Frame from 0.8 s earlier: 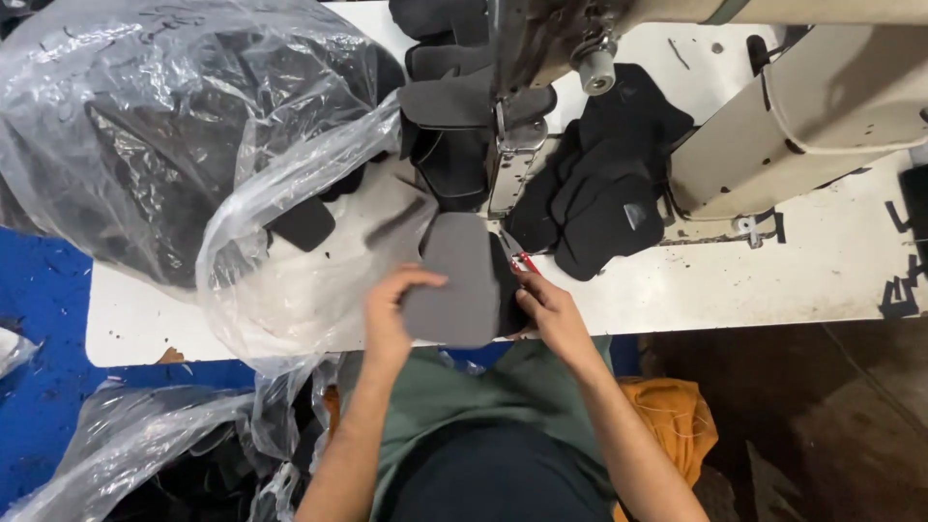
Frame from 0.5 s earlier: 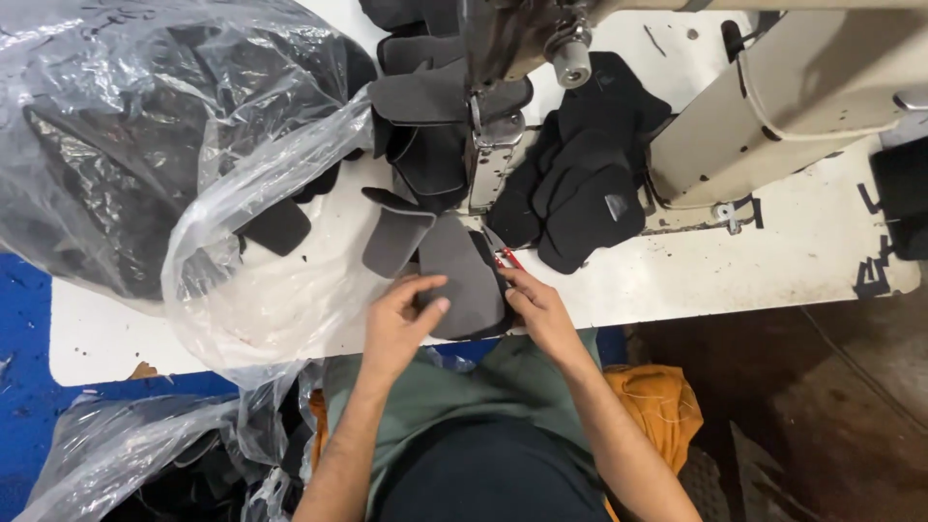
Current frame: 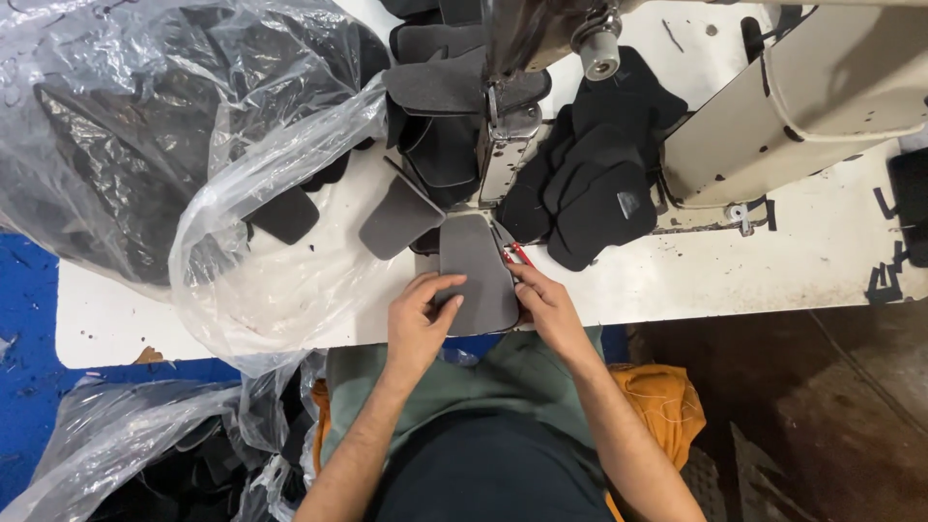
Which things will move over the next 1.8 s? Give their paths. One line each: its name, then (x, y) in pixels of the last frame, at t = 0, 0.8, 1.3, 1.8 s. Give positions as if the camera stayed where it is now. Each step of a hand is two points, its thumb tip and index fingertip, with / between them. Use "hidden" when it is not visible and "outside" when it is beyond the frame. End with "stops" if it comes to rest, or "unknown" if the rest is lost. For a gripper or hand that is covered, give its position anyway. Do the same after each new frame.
large gray fabric piece: (476, 274) (481, 280) (487, 285) (491, 292)
left hand: (460, 300)/(460, 277) (440, 274)/(418, 235) (404, 248)/(402, 211) (399, 260)/(391, 224)
right hand: (520, 285)/(505, 270) (515, 294)/(511, 273) (521, 300)/(522, 275) (525, 307)/(527, 284)

